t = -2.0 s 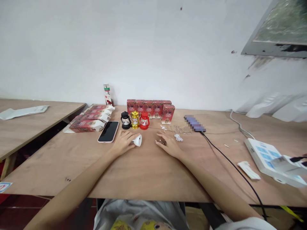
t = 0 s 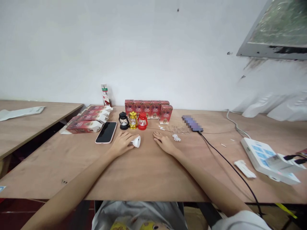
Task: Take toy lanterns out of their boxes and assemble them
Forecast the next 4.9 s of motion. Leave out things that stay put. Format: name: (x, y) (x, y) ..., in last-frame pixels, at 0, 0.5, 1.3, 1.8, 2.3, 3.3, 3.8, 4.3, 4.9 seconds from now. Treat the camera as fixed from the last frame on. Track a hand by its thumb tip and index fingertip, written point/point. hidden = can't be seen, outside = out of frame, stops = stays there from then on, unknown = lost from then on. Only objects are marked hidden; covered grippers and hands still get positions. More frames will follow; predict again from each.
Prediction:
white toy lantern: (136, 141) (136, 141) (135, 143) (155, 124) (152, 118) (152, 121) stops
red lantern box: (166, 114) (166, 114) (166, 114) (166, 114) (166, 114) (166, 115) (152, 131) (145, 135) (143, 134)
left hand: (134, 144)/(138, 135) (134, 144)/(138, 135) (133, 142)/(139, 137) (159, 133)/(162, 134) (153, 127)/(157, 129) (146, 148)/(144, 140) (142, 138)/(140, 129) (136, 132)/(138, 133) (136, 132)/(137, 130)
right hand: (154, 139)/(151, 134) (154, 139)/(151, 135) (157, 137)/(153, 134) (159, 136)/(155, 135) (161, 132)/(157, 132) (166, 119)/(165, 109) (161, 133)/(164, 122) (169, 133)/(164, 127) (155, 138)/(155, 136)

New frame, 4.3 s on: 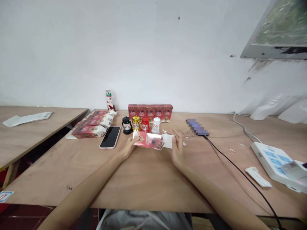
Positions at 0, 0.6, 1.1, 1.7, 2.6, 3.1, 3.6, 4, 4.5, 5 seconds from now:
red lantern box: (149, 141) (147, 139) (134, 124) (136, 138) (139, 141) (137, 144) (79, 144) stops
red toy lantern: hidden hidden hidden (169, 147) (169, 147) (169, 147) (169, 147) (168, 147) (160, 147) (153, 149)
left hand: (140, 137)/(142, 138) (139, 137)/(141, 134) (126, 126)/(122, 123) (141, 143)/(142, 134) (146, 149)/(148, 141) (144, 149)/(142, 142) (92, 148)/(93, 136) (93, 150)/(91, 133) (100, 150)/(93, 137) (154, 160)/(152, 149)
right hand: (173, 138)/(168, 132) (159, 143)/(159, 141) unknown

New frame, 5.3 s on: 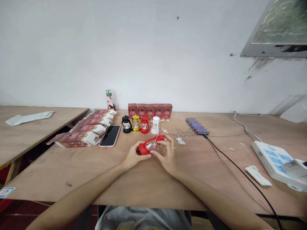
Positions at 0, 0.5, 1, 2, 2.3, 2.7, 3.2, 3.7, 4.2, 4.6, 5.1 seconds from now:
red toy lantern: (151, 146) (143, 141) (148, 147) (140, 139) (140, 139) (138, 136) (143, 152) (143, 153) (142, 153) (143, 155) (144, 155)
left hand: (151, 156)/(147, 146) (140, 140)/(139, 141) (143, 144)/(141, 147) (136, 137)/(135, 139) (136, 137)/(135, 139) (136, 137)/(132, 136) (147, 158)/(147, 147) (146, 157)/(149, 148) (146, 156)/(149, 149) (148, 157)/(149, 150) (148, 158)/(151, 149)
right hand: (154, 150)/(157, 144) (163, 141)/(162, 145) (158, 144)/(159, 151) (178, 122)/(177, 123) (175, 126)/(173, 126) (176, 121)/(173, 117) (151, 154)/(148, 152) (150, 154)/(147, 155) (150, 155)/(148, 156) (151, 155)/(150, 157) (153, 156)/(151, 158)

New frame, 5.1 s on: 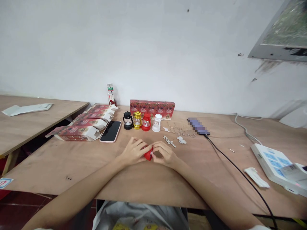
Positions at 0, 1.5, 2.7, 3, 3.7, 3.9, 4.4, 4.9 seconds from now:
red toy lantern: (145, 152) (144, 147) (143, 148) (140, 149) (137, 151) (137, 150) (139, 146) (139, 141)
small white battery cover: hidden (148, 147) hidden hidden hidden hidden (148, 147) (161, 143)
left hand: (149, 155)/(152, 146) (145, 151)/(148, 140) (146, 154)/(147, 142) (144, 158)/(143, 146) (143, 160)/(142, 152) (143, 159)/(143, 151) (144, 155)/(144, 142) (144, 151)/(142, 136)
right hand: (154, 153)/(153, 155) (152, 149)/(148, 150) (151, 153)/(147, 151) (148, 156)/(145, 153) (147, 155)/(144, 151) (147, 154)/(143, 152) (150, 149)/(149, 150) (174, 135)/(173, 133)

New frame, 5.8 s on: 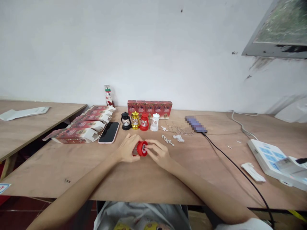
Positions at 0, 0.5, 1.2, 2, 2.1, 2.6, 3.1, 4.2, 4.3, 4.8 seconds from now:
red toy lantern: (139, 149) (140, 150) (140, 147) (139, 141) (138, 139) (120, 129) (128, 126) (125, 125) stops
left hand: (137, 155)/(141, 146) (138, 156)/(142, 147) (139, 152)/(143, 143) (140, 142)/(146, 141) (138, 140)/(143, 140) (123, 131)/(131, 127) (131, 139)/(137, 138) (133, 141)/(133, 138) stops
right hand: (147, 149)/(145, 149) (148, 150)/(146, 152) (150, 144)/(149, 146) (150, 147)/(147, 146) (150, 146)/(147, 146) (155, 141)/(156, 137) (166, 132)/(167, 130) (168, 131)/(166, 131) (168, 131)/(166, 131) (164, 131)/(162, 133)

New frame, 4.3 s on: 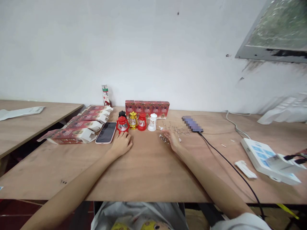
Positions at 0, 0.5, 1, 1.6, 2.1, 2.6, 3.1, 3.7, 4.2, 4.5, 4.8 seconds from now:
red lantern box: (164, 110) (164, 110) (164, 110) (164, 110) (164, 110) (164, 110) (164, 110) (167, 111) (183, 98) (148, 132) (143, 136)
left hand: (131, 141)/(130, 138) (131, 141)/(131, 138) (131, 142)/(130, 139) (131, 141)/(130, 138) (131, 141)/(130, 138) (131, 142)/(131, 139) (140, 150)/(143, 143) (163, 150)/(164, 139) (145, 153)/(150, 142) (149, 154)/(148, 138) (148, 140)/(145, 135)
right hand: (165, 131)/(163, 131) (161, 131)/(160, 133) (156, 139)/(157, 140) (156, 136)/(160, 139) (156, 135)/(160, 138) (164, 125)/(162, 129) (170, 111)/(167, 101) (167, 112)/(168, 106) (185, 106)/(198, 98) (158, 137)/(162, 129) (156, 139)/(158, 130)

